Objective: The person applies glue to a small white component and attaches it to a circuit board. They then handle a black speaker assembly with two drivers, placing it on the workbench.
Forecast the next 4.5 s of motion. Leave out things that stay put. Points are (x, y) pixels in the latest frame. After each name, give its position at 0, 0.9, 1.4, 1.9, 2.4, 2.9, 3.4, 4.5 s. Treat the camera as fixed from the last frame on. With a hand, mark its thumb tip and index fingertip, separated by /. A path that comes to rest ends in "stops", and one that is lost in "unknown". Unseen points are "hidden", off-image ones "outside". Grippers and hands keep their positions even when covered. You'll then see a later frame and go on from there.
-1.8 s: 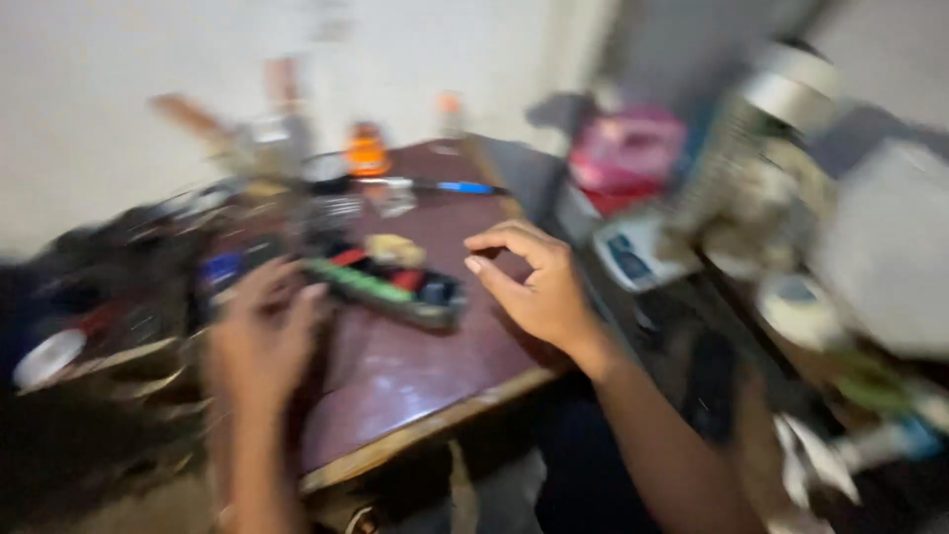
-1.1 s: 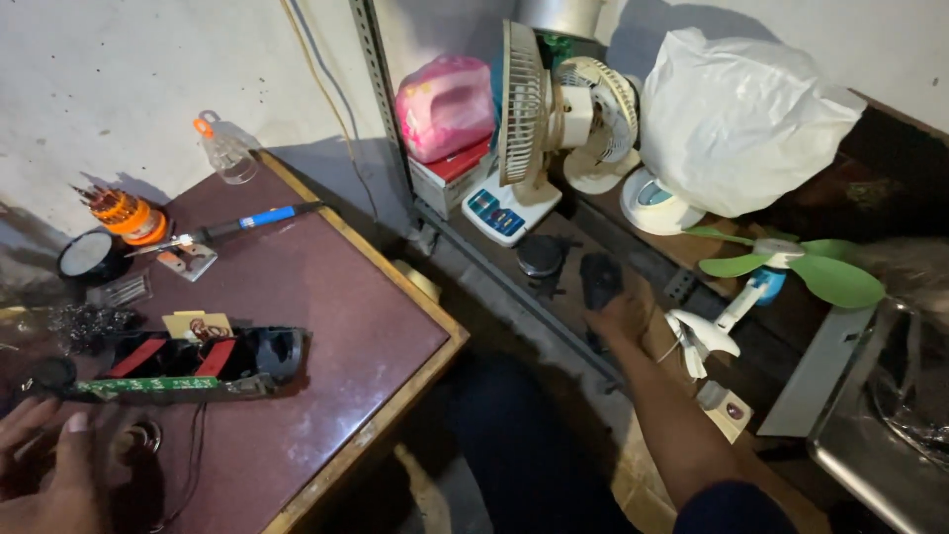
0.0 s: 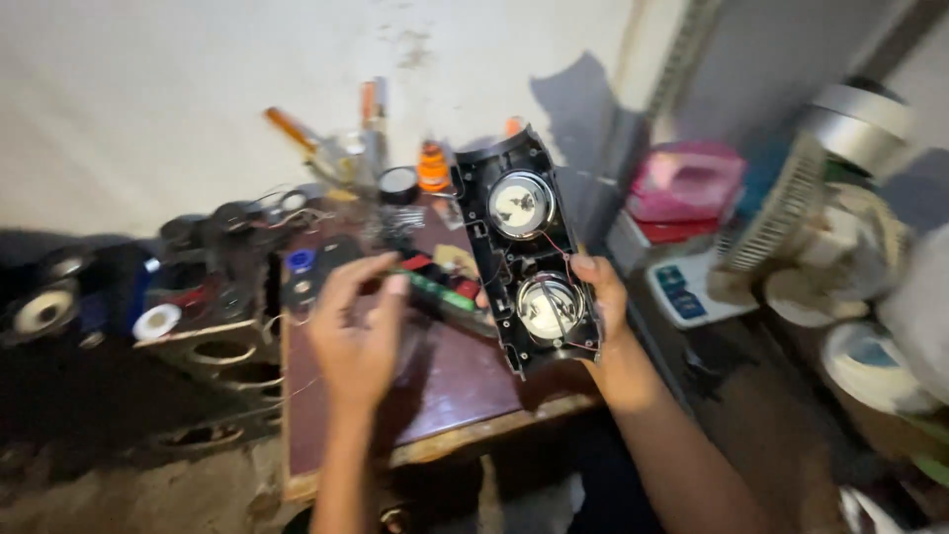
black speaker assembly with two drivers: (528, 252) (497, 259) (548, 250) (573, 280) (555, 297) (554, 298) (530, 299) (526, 301)
left hand: (396, 277)/(395, 262) (443, 307)/(447, 299) (412, 284)/(413, 267) (515, 349)/(499, 303) (492, 345)/(483, 311) (469, 354)/(466, 320) (449, 356)/(449, 320) (468, 348)/(462, 312)
right hand: (587, 253)/(505, 247) (557, 281)/(526, 263) (600, 244)/(571, 231) (589, 251)/(575, 266) (566, 269)/(562, 273) (581, 262)/(577, 265) (539, 268)/(536, 273) (536, 277)/(531, 269)

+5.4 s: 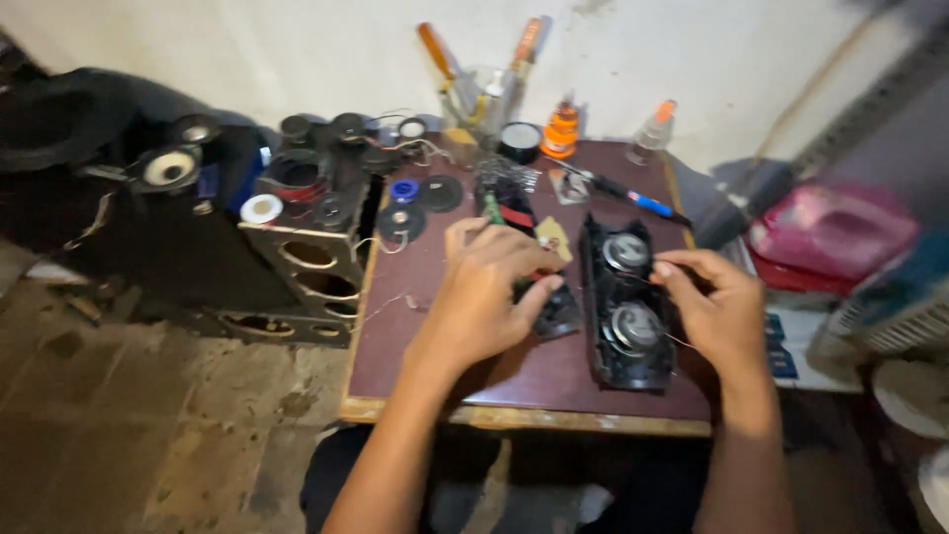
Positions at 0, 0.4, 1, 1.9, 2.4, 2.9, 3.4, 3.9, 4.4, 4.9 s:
left hand: (554, 288)/(559, 270) (547, 276)/(555, 266) (573, 296)/(582, 286) (569, 295)/(578, 286) (572, 298)/(580, 290) (460, 209)/(464, 195) (299, 164)/(288, 161) (285, 164)/(293, 159) (274, 165)/(276, 160) (282, 184)/(260, 200)
right hand: (661, 268)/(658, 257) (659, 262)/(659, 260) (662, 255)/(664, 259) (666, 262)/(668, 264) (670, 257)/(670, 258) (663, 258)/(665, 263) (684, 254)/(682, 256) stops

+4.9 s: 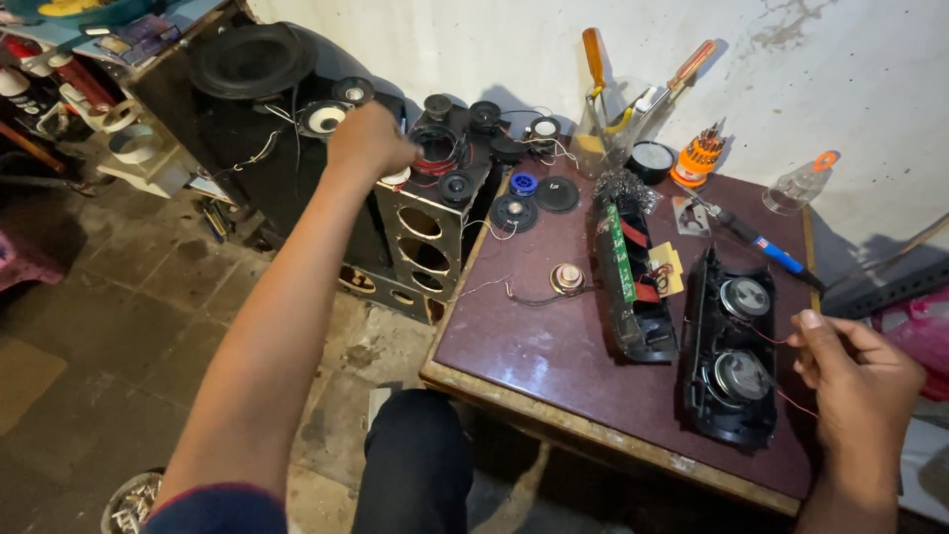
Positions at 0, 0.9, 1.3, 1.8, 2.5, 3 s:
left hand: (421, 154)/(400, 164) (405, 124)/(391, 123) (401, 137)/(397, 124) (401, 102)/(396, 89) (396, 93)/(389, 81) (386, 70)/(385, 54)

